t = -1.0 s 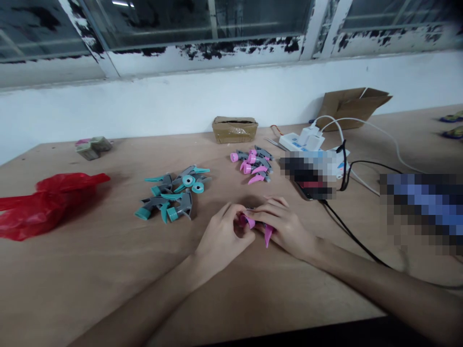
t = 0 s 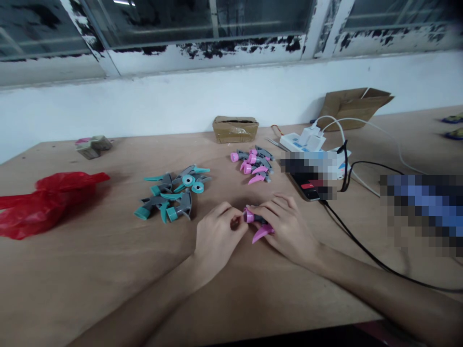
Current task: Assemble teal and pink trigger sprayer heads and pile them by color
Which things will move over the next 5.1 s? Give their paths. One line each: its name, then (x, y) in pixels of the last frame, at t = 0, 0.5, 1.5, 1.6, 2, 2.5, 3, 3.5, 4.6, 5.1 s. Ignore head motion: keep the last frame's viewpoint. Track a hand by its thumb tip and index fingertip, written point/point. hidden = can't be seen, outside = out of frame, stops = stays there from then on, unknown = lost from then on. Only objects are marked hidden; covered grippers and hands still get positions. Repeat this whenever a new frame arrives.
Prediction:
pink and grey trigger sprayer head: (258, 222) (267, 205) (263, 219) (263, 219) (264, 219) (264, 219) (263, 220) (262, 221) (275, 204) (295, 177)
bunch of pink and grey sprayer heads: (253, 164) (253, 164) (253, 164) (253, 164) (253, 164) (253, 164) (253, 164) (253, 164) (253, 170) (258, 211)
left hand: (236, 219)/(239, 223) (232, 204)/(234, 212) (247, 215)/(243, 216) (247, 216)/(247, 217) (246, 222)/(250, 222) (246, 222)/(249, 219) (246, 221)/(252, 220) (248, 217)/(248, 220) (273, 154)/(259, 147) (273, 190)/(269, 177)
right hand: (256, 222)/(248, 212) (260, 212)/(258, 200) (254, 223)/(250, 212) (254, 223)/(251, 212) (255, 224)/(250, 213) (255, 226)/(249, 213) (255, 225)/(247, 210) (255, 225)/(248, 213) (259, 213)/(255, 199) (276, 187)/(276, 174)

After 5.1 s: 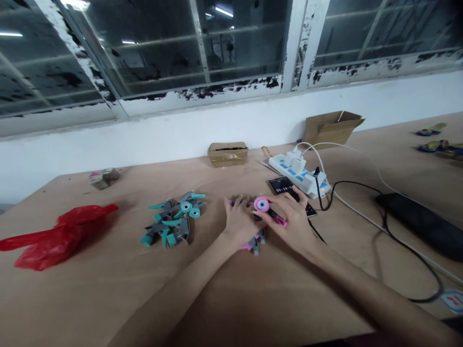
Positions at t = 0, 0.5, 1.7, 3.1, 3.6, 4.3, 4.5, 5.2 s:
pink and grey trigger sprayer head: (269, 210) (246, 187) (250, 184) stops
bunch of pink and grey sprayer heads: (250, 234) (246, 246) (243, 245) (222, 232) stops
left hand: (263, 213)/(260, 200) (265, 234)/(259, 215) (249, 261)/(250, 231) (262, 265)/(269, 256) (266, 268)/(273, 265) (263, 267)/(273, 265) (264, 270)/(274, 268) (262, 266)/(274, 259)
right hand: (259, 216)/(259, 204) (243, 189)/(242, 181) unknown

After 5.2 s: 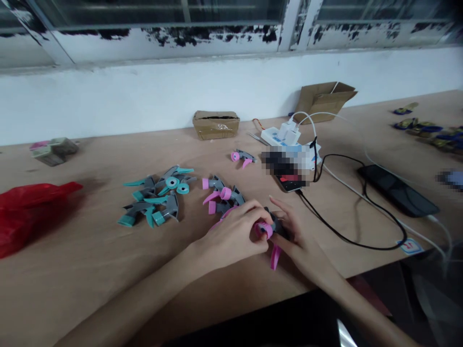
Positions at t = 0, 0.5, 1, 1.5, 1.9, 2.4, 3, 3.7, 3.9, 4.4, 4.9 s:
pink and grey trigger sprayer head: (272, 233) (272, 229) (279, 223) (281, 224) (269, 215) (264, 203) (264, 209) (264, 204) (263, 206) (262, 207) (262, 209)
left hand: (259, 235)/(272, 228) (271, 227)/(269, 218) (270, 226)/(277, 220) (269, 223)/(280, 222) (258, 212)/(268, 214) (254, 207)/(263, 203) (260, 214)/(258, 217) (254, 210)/(262, 211) (258, 213)/(265, 213) (252, 208)/(257, 208) (252, 211)/(258, 210)
right hand: (270, 234)/(272, 200) (270, 233)/(267, 216) (269, 226)/(276, 220) (271, 226)/(279, 223) (263, 214)/(268, 213) (256, 204)/(260, 202) (252, 209)/(258, 208) (252, 207)/(256, 205) (253, 207)/(258, 205) (252, 210)/(257, 207) (249, 212)/(256, 210)

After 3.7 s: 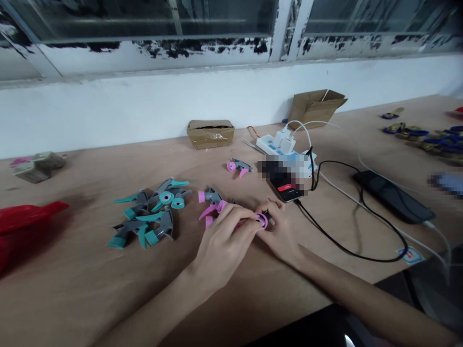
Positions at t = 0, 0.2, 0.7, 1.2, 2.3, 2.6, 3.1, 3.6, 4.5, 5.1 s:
pink and grey trigger sprayer head: (265, 221) (264, 222) (263, 224) (263, 227) (267, 217) (254, 181) (237, 174) stops
pink and grey trigger sprayer head: (211, 197) (211, 197) (211, 197) (211, 197) (211, 197) (211, 197) (210, 199) (213, 190) (249, 242) (235, 230)
left hand: (255, 229)/(263, 229) (259, 232)/(267, 232) (252, 226)/(258, 226) (253, 229)/(259, 229) (248, 222)/(256, 213) (202, 188)/(206, 186) (204, 205)/(207, 195) (206, 195)/(205, 183) (235, 246)/(241, 234) (219, 234)/(229, 222)
right hand: (252, 222)/(256, 220) (253, 222)/(258, 221) (253, 225)/(257, 223) (250, 228)/(257, 226) (255, 213)/(257, 199) (243, 187)/(241, 171) (230, 180)/(227, 157) (231, 215)/(229, 181) (244, 240)/(232, 230) (232, 225)/(220, 213)

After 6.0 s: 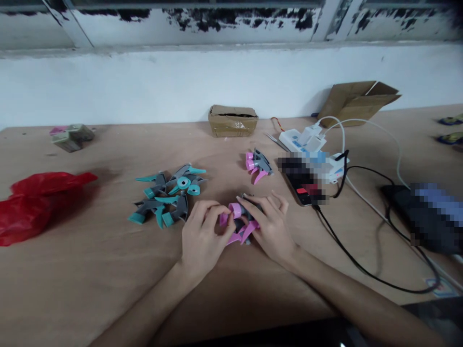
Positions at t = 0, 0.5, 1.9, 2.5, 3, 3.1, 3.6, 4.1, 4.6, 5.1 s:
pink and grey trigger sprayer head: (245, 215) (245, 215) (252, 221) (252, 220) (252, 221) (253, 222) (252, 221) (263, 182) (250, 179) (244, 183)
left hand: (228, 216)/(230, 215) (229, 217)/(232, 221) (236, 220)/(232, 219) (235, 224)/(238, 222) (235, 224)/(238, 220) (236, 223)/(238, 221) (237, 225)/(241, 222) (220, 206)/(223, 205) (234, 221)/(232, 209) (236, 222)/(235, 213)
right hand: (245, 215)/(237, 200) (246, 215)/(238, 203) (246, 222)/(238, 210) (247, 222)/(239, 210) (246, 223)/(237, 210) (248, 222)/(239, 210) (245, 222)/(237, 210) (262, 186)/(260, 173) (238, 178)/(245, 151) (243, 215)/(245, 201)

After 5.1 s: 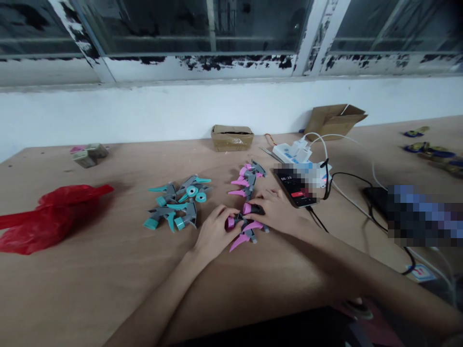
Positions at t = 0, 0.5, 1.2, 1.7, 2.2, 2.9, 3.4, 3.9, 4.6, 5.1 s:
pink and grey trigger sprayer head: (254, 210) (258, 220) (268, 213) (269, 209) (267, 212) stops
left hand: (241, 222)/(240, 215) (242, 217)/(244, 211) (259, 216)/(263, 206) (261, 213)/(261, 205) (258, 216)/(260, 209) stops
right hand: (247, 217)/(247, 206) (257, 226)/(250, 210) (261, 226)/(255, 209) (261, 218)/(258, 208) (260, 223)/(256, 212) stops

